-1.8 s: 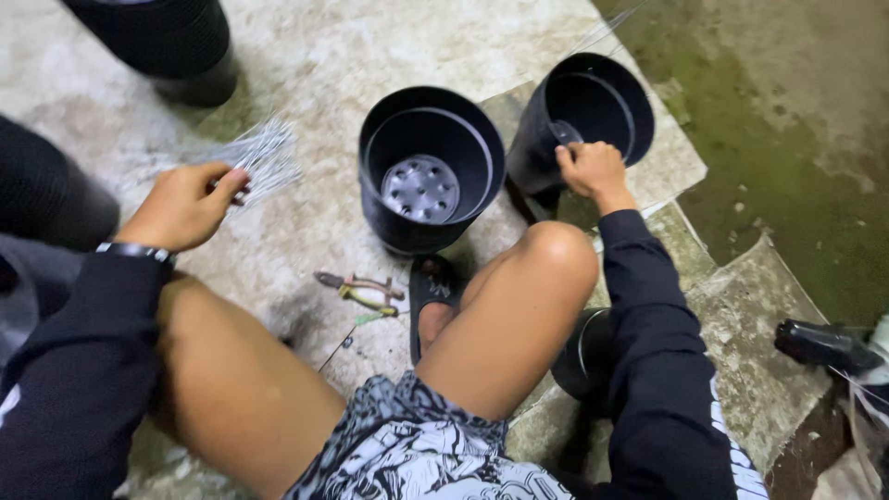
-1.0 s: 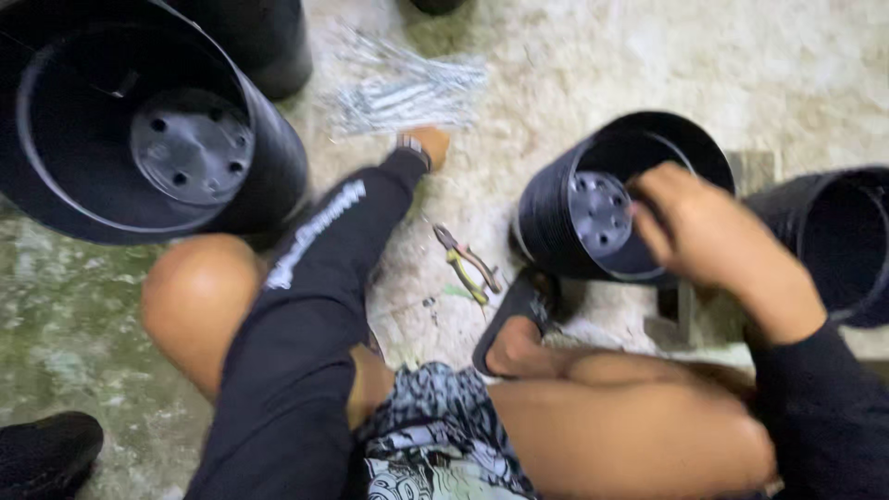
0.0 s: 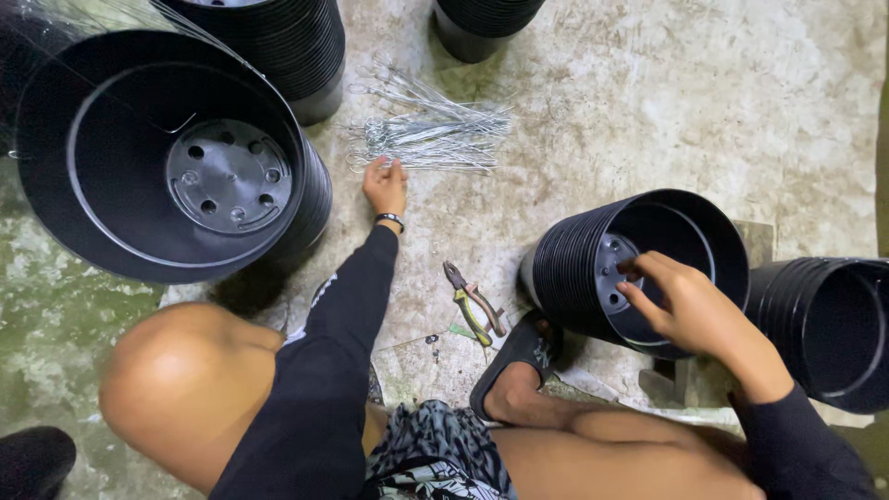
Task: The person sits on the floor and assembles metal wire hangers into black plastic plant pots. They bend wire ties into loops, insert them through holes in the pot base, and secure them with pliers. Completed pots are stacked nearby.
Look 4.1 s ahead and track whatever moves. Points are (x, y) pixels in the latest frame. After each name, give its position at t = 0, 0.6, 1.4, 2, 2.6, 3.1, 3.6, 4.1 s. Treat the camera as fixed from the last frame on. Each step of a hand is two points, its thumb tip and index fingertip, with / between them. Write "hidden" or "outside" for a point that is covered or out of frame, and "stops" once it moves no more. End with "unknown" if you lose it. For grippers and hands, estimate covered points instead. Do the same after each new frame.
thin silver wire tie: (424, 165) (513, 147) (535, 216) (548, 256) (561, 277) (565, 278) (560, 275) (568, 272)
left hand: (398, 148)/(387, 144) (571, 228)/(572, 219) (582, 260)/(586, 250) (563, 259)/(577, 253) (555, 254)/(563, 260) (555, 249)/(560, 260) (550, 237)/(553, 249) (543, 226)/(548, 236)
right hand: (622, 289)/(625, 269) (619, 254)/(610, 231) (597, 291)/(601, 287) (589, 311)/(580, 289) (584, 328)/(573, 299) (580, 325)/(577, 311) (571, 328)/(583, 308) (577, 311)/(598, 306)

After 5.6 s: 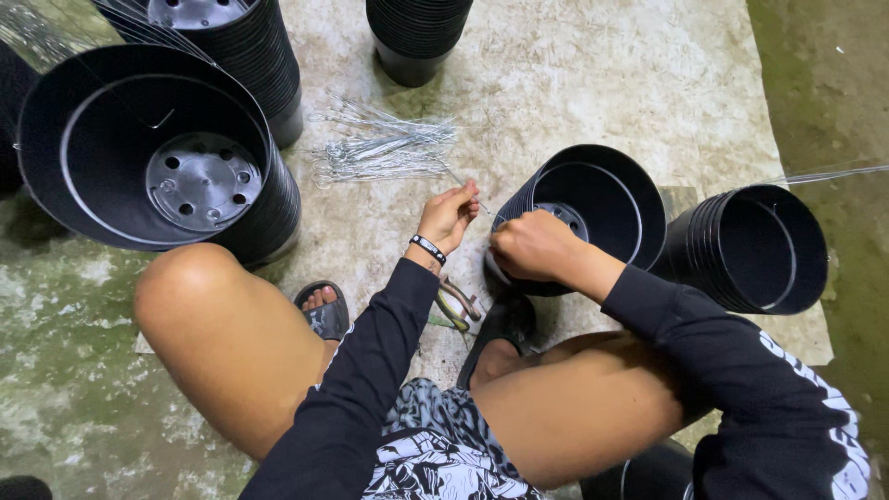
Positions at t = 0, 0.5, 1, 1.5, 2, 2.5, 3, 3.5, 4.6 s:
thin silver wire tie: (479, 204) (468, 210) (465, 203) (465, 200) (457, 224) (451, 231) (457, 218) (440, 221) (478, 274)
left hand: (474, 176)/(479, 185) (439, 166)/(444, 173) (397, 144)/(403, 152) (380, 137)/(387, 144) (389, 152)/(392, 161) (384, 150)/(387, 159) (373, 139)/(371, 154) (367, 139)/(363, 152) (501, 257)/(493, 252)
right hand: (497, 255)/(512, 252) (496, 268)/(514, 265) (518, 259)/(556, 267) (551, 248)/(578, 261) (533, 292)/(537, 289) (506, 306)/(528, 319) (543, 293)/(543, 286) (524, 320)/(516, 296) (509, 256)/(515, 249)

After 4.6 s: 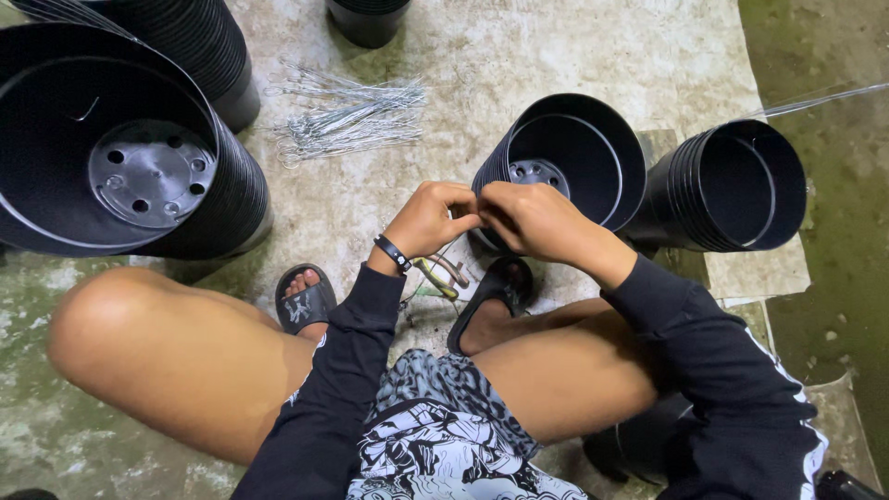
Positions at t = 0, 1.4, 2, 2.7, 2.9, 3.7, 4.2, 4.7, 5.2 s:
pliers with yellow-green and brown handles: (435, 271) (435, 271) (432, 255) (429, 248) (428, 250) (418, 258) stops
thin silver wire tie: (456, 242) (452, 209) (401, 224) (400, 235) (398, 233) (390, 242) stops
left hand: (478, 221)/(469, 216) (462, 203)/(462, 203) (412, 207)/(412, 208) (404, 227)/(406, 228) (401, 227)/(403, 227) stops
right hand: (485, 219)/(491, 212) (471, 202)/(477, 199) (423, 279)/(435, 245) (409, 250)/(402, 248) (405, 249)/(401, 250) (408, 267)/(393, 260) (401, 258)/(398, 247) stops

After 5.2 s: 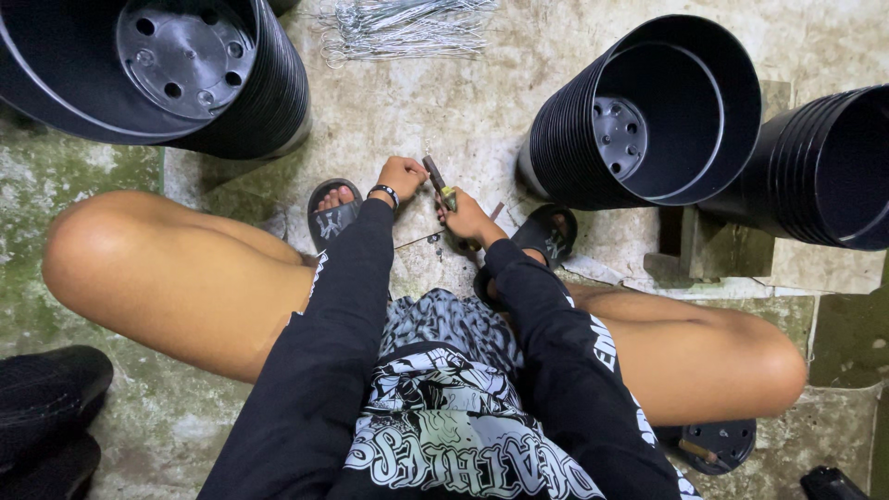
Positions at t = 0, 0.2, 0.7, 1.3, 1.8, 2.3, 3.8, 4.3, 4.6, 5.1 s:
pliers with yellow-green and brown handles: (449, 200) (449, 200) (452, 199) (449, 201) (449, 201) (446, 199) (462, 203) (472, 220) stops
thin silver wire tie: (424, 176) (424, 176) (428, 177) (430, 175) (430, 175) (427, 174) (433, 156) (454, 136) (433, 145) (450, 152)
left hand: (436, 166)/(435, 167) (436, 167)/(434, 168) (439, 170)/(441, 170) (441, 166)/(445, 167) (442, 168)/(443, 168) (437, 166)/(441, 167) (451, 141)/(450, 143) (468, 132)/(466, 130) (491, 123)/(489, 123) (515, 134)/(511, 132)
right hand: (436, 203)/(430, 192) (440, 206)/(433, 193) (429, 202)/(430, 196) (426, 197)/(432, 198) (423, 193)/(431, 196) (420, 191)/(429, 195) (452, 205)/(473, 178) (465, 138)/(466, 127) (514, 123)/(509, 118) (557, 129)/(564, 124)

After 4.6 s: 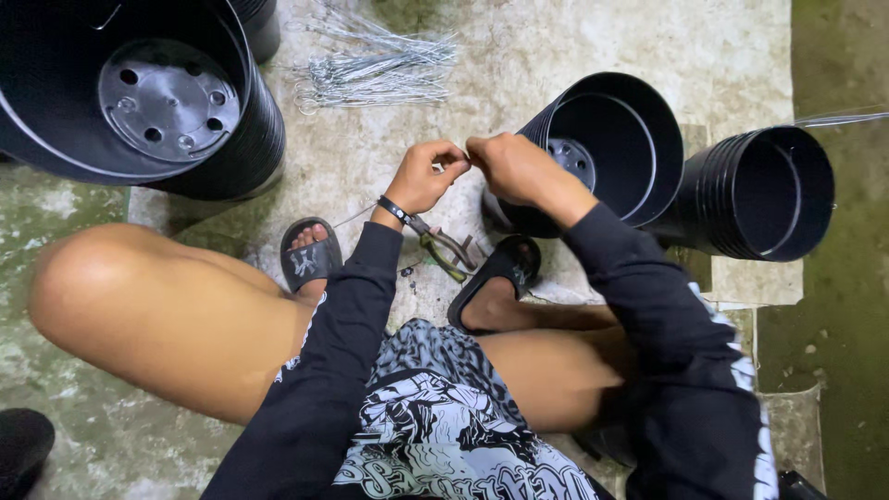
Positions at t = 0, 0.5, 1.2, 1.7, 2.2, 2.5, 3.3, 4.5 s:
thin silver wire tie: (414, 183) (433, 189) (448, 209) (445, 217) (440, 217) (439, 214) (438, 211) (617, 127)
left hand: (465, 163)/(463, 163) (489, 171)/(485, 170) (509, 205)/(503, 200) (502, 223)/(498, 219) (497, 218)/(490, 216) (496, 214)/(488, 213) (492, 206)/(487, 202) (570, 173)/(564, 172)
right hand: (485, 163)/(480, 158) (525, 167)/(530, 163) (522, 194)/(521, 219) (512, 224)/(512, 244) (512, 221)/(518, 240) (505, 218)/(517, 239) (499, 209)/(512, 224) (665, 83)/(675, 88)

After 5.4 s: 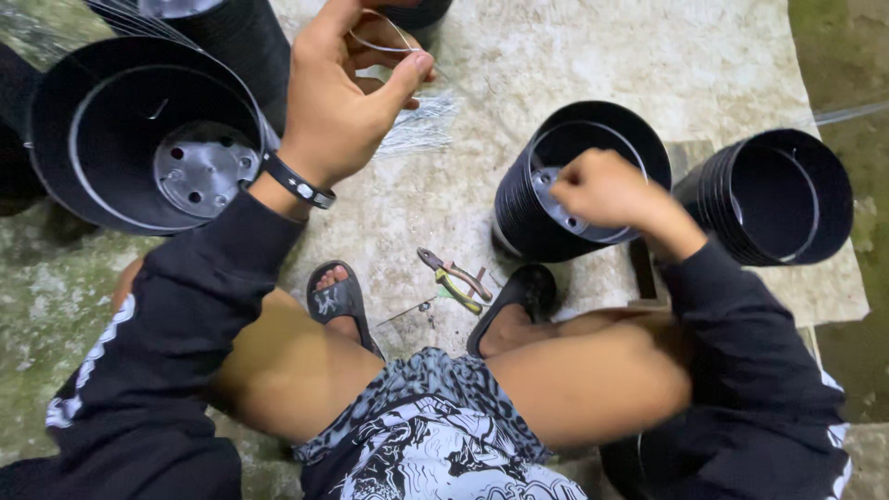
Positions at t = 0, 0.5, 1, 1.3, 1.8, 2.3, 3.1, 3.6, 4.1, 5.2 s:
thin silver wire tie: (397, 44) (436, 185) (458, 212) (462, 216) (457, 195) (453, 196) (460, 199) (461, 187) (462, 190) (481, 190)
left hand: (421, 59)/(411, 1) (419, 150)/(423, 120) (442, 185)/(451, 158) (452, 203)/(459, 184) (453, 201)/(460, 184) (450, 200)/(454, 185) (453, 203)/(457, 190) (454, 203)/(466, 184) (454, 204)/(469, 181) (472, 235)/(471, 230)
right hand: (558, 190)/(564, 191) (479, 259)/(485, 239) (460, 216)/(456, 223) (463, 215)/(457, 215) (463, 218)/(463, 222) (462, 212)/(461, 217) (465, 217)/(459, 221) (464, 219)/(462, 223) (465, 220)/(463, 228) (484, 178)/(485, 186)

